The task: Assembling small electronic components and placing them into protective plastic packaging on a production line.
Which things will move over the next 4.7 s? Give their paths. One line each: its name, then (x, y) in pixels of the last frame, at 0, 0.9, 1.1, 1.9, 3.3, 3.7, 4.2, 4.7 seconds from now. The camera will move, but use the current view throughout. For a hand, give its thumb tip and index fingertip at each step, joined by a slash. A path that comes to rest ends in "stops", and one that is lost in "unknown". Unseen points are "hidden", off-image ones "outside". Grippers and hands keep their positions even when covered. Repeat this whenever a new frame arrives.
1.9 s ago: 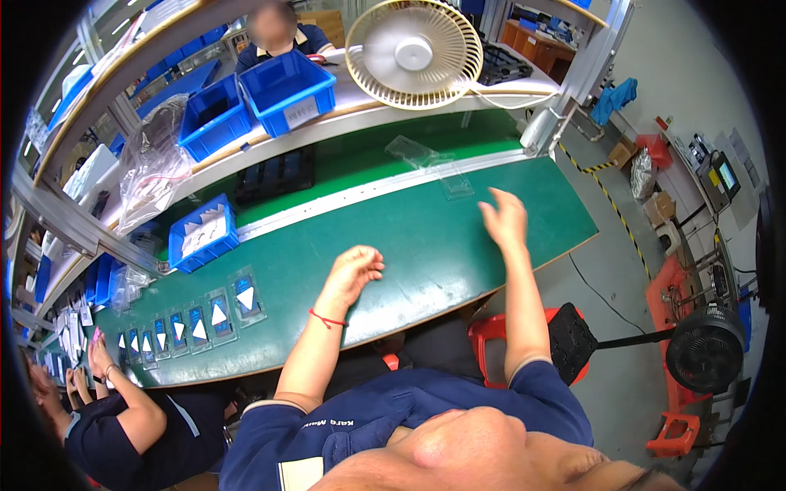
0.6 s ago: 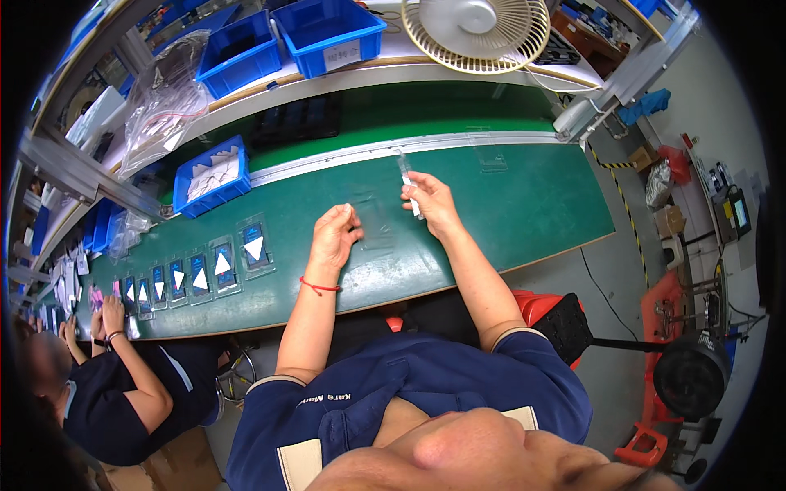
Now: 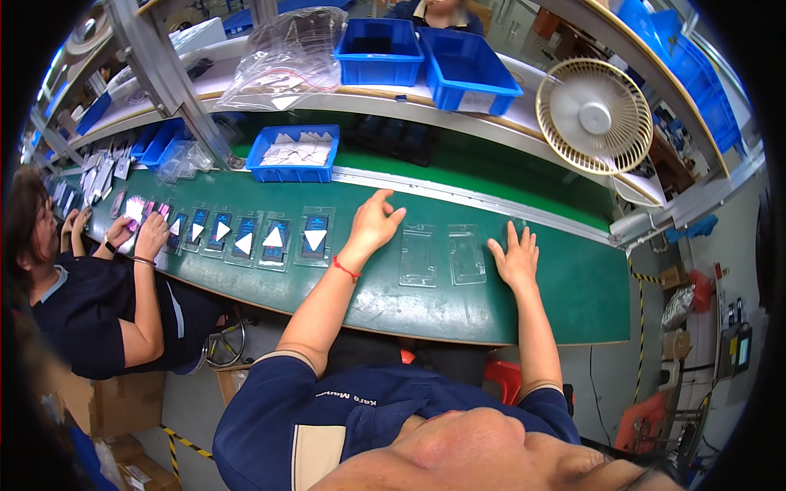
black compartment tray: (391, 137) (399, 137) (400, 133) (399, 132) (576, 289) stops
left hand: (403, 213)/(391, 193) (425, 211)/(418, 200) (428, 213)/(423, 205) (421, 208)/(419, 206) (400, 210)/(400, 209) (376, 203)/(376, 201) (304, 154)/(299, 144) (289, 150)/(290, 138)
right hand: (491, 239)/(515, 219) (429, 134)/(437, 138) (433, 132)/(439, 138) (430, 129)/(435, 132) (600, 307)/(615, 298) (517, 257)/(542, 242) (508, 265)/(523, 249) (538, 264)/(553, 253)

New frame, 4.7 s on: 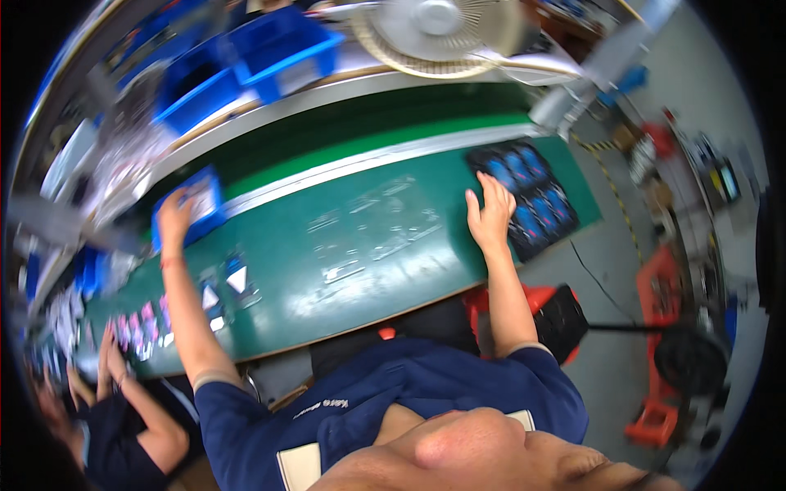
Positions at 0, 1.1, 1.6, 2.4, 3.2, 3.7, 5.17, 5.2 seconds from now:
blue and black phone battery: (516, 167) (516, 167) (527, 179) hidden (315, 268) stops
blue and black phone battery: (532, 161) (539, 168) hidden hidden (386, 211) (386, 222) (358, 237) (358, 237)
blue and black phone battery: (500, 173) (500, 173) (500, 173) (500, 173) (500, 173) (500, 173) (422, 213) (419, 214)
left hand: (193, 200)/(188, 188) (334, 270)/(333, 266) (335, 270)/(334, 267) (342, 271)/(339, 266) (357, 270)/(351, 252) (378, 266)/(375, 255) (368, 237)/(361, 218) (348, 226)/(340, 208)
right hand: (474, 194)/(485, 176) (527, 159)/(544, 151) (512, 167)/(526, 157) (524, 150)/(526, 137) (376, 198)/(372, 183) (381, 218)/(382, 198) (409, 210)/(413, 190) (413, 210)/(418, 191)

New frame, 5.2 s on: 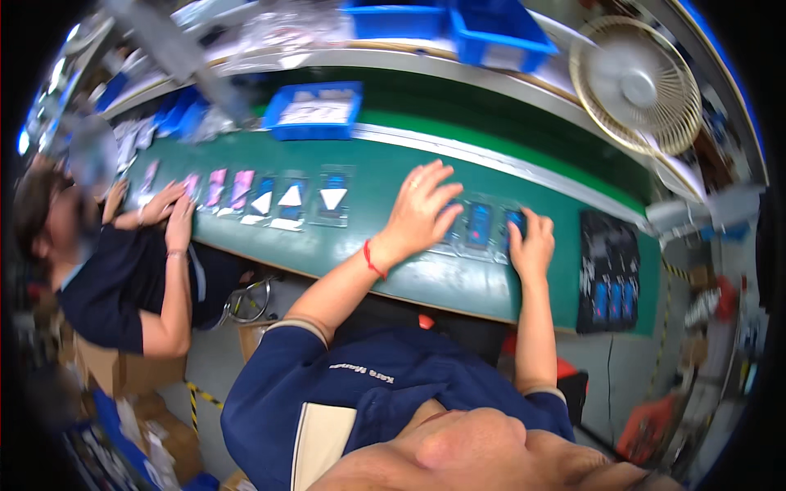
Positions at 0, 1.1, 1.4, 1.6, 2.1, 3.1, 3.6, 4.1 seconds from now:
clear plastic blister tray: (511, 236) (511, 236) (511, 236) (511, 236) (511, 236) (511, 236) (511, 236) (488, 234)
blue and black phone battery: (513, 230) (496, 229) (491, 228) stops
white triangular piece: hidden (357, 140) (405, 205) (405, 212) (412, 220) stops
white triangular piece: hidden hidden (387, 195) (376, 196) (371, 200) (438, 233) (451, 230) (451, 230)
white triangular piece: hidden hidden hidden hidden hidden (443, 231) (495, 212) (496, 220)
left hand: (453, 208)/(455, 188) (354, 134)/(356, 132) (394, 197)/(390, 191) (382, 198)/(379, 193) (375, 201)/(375, 197) (447, 242)/(450, 228) (414, 172)/(423, 161) (360, 164)/(333, 140)
right hand: (508, 224)/(521, 209) (458, 210)/(472, 192) (410, 207)/(416, 197) (415, 215)/(416, 205) (428, 234)/(421, 223) (445, 234)/(445, 219) (500, 212)/(501, 202) (479, 256)/(481, 211)

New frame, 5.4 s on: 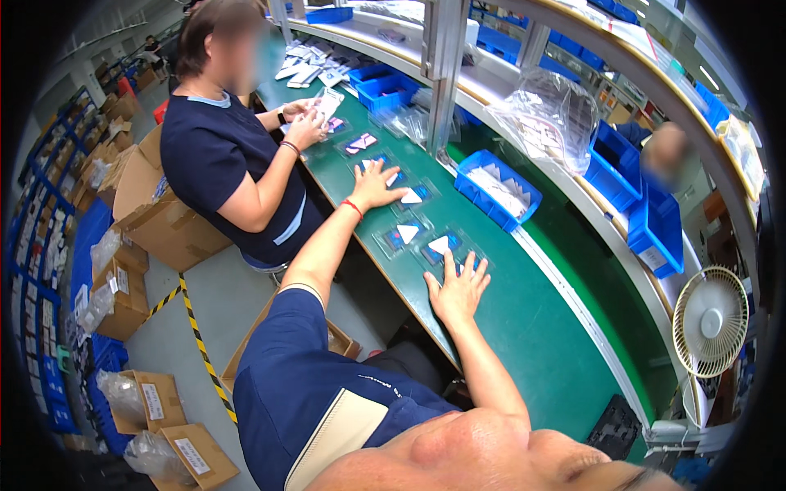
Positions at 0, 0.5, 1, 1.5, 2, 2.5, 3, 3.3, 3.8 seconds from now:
clear plastic blister tray: (403, 236) (418, 219) (415, 206) (405, 204) (417, 209) stops
blue and black phone battery: (403, 236) (418, 219) (415, 206) (406, 203) (418, 208) stops
white triangular piece: (407, 232) (421, 219) (415, 206) (408, 203) (420, 208) stops
open shallow cardboard box: (260, 338) (260, 338) (260, 338) (260, 338) (260, 338) (260, 338) (260, 338) (260, 338) (282, 356)
left hand: (405, 194)/(396, 168) (416, 207)/(398, 192) (399, 193)/(387, 179) (397, 192)/(387, 181) (412, 203)/(402, 190) (433, 252)/(423, 229) (451, 284)/(446, 276) (436, 295)/(432, 289) (288, 433)/(289, 436)
right hand: (429, 276)/(451, 252) (423, 276)/(447, 248) (463, 292)/(495, 273) (588, 426)/(603, 434) (603, 436)/(612, 443) (609, 434)/(616, 443) (555, 349)/(573, 338) (491, 298)/(512, 274) (507, 301)/(520, 286)

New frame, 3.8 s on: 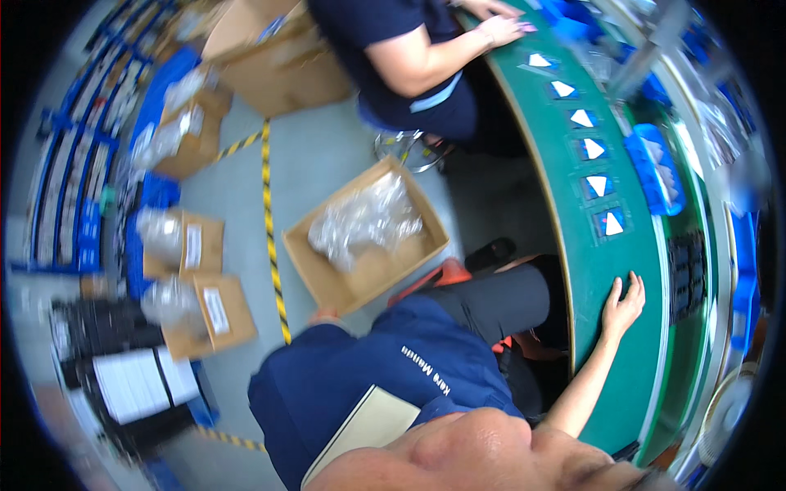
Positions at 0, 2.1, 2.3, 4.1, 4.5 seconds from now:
open shallow cardboard box: (365, 233) (357, 208) (365, 210) (402, 300) (402, 300)
left hand: (333, 315)/(332, 319) (392, 231)/(398, 230) (401, 233)/(408, 237) (417, 276)/(414, 270) (425, 279)/(428, 265)
right hand: (620, 280)/(635, 272) (611, 277)/(624, 272) (609, 276)/(623, 273) (597, 220)/(606, 215) (596, 213)/(602, 210)

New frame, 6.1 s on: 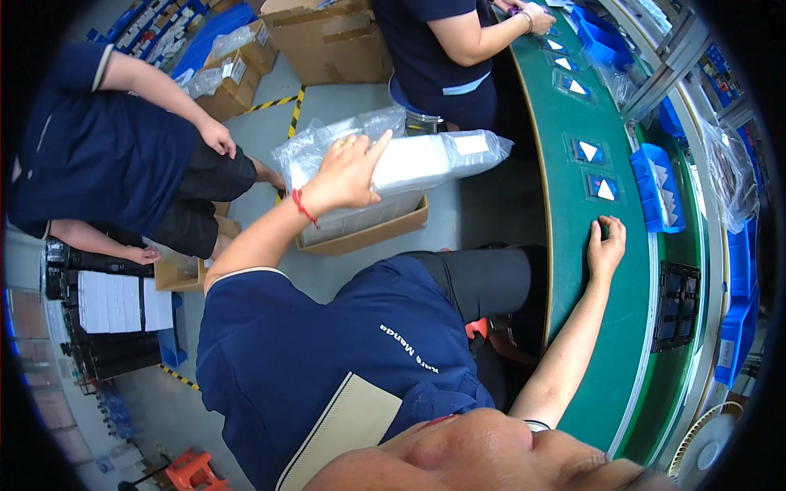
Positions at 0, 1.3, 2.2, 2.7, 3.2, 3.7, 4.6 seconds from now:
bagged stack of clear blister trays: (411, 166) (401, 175) (418, 183) (419, 187) (416, 195) (392, 194) (402, 200)
left hand: (373, 194)/(386, 129) (384, 182)/(397, 158) (392, 196)/(402, 184) (395, 189)/(410, 180) (383, 224)/(387, 211) (354, 214)/(353, 212) (366, 220)/(359, 213)
right hand: (596, 223)/(603, 220) (483, 216)/(492, 206) (423, 201)/(428, 200) (423, 210)/(430, 210) (420, 225)/(427, 225) (439, 217)/(445, 217) (366, 231)/(376, 228)

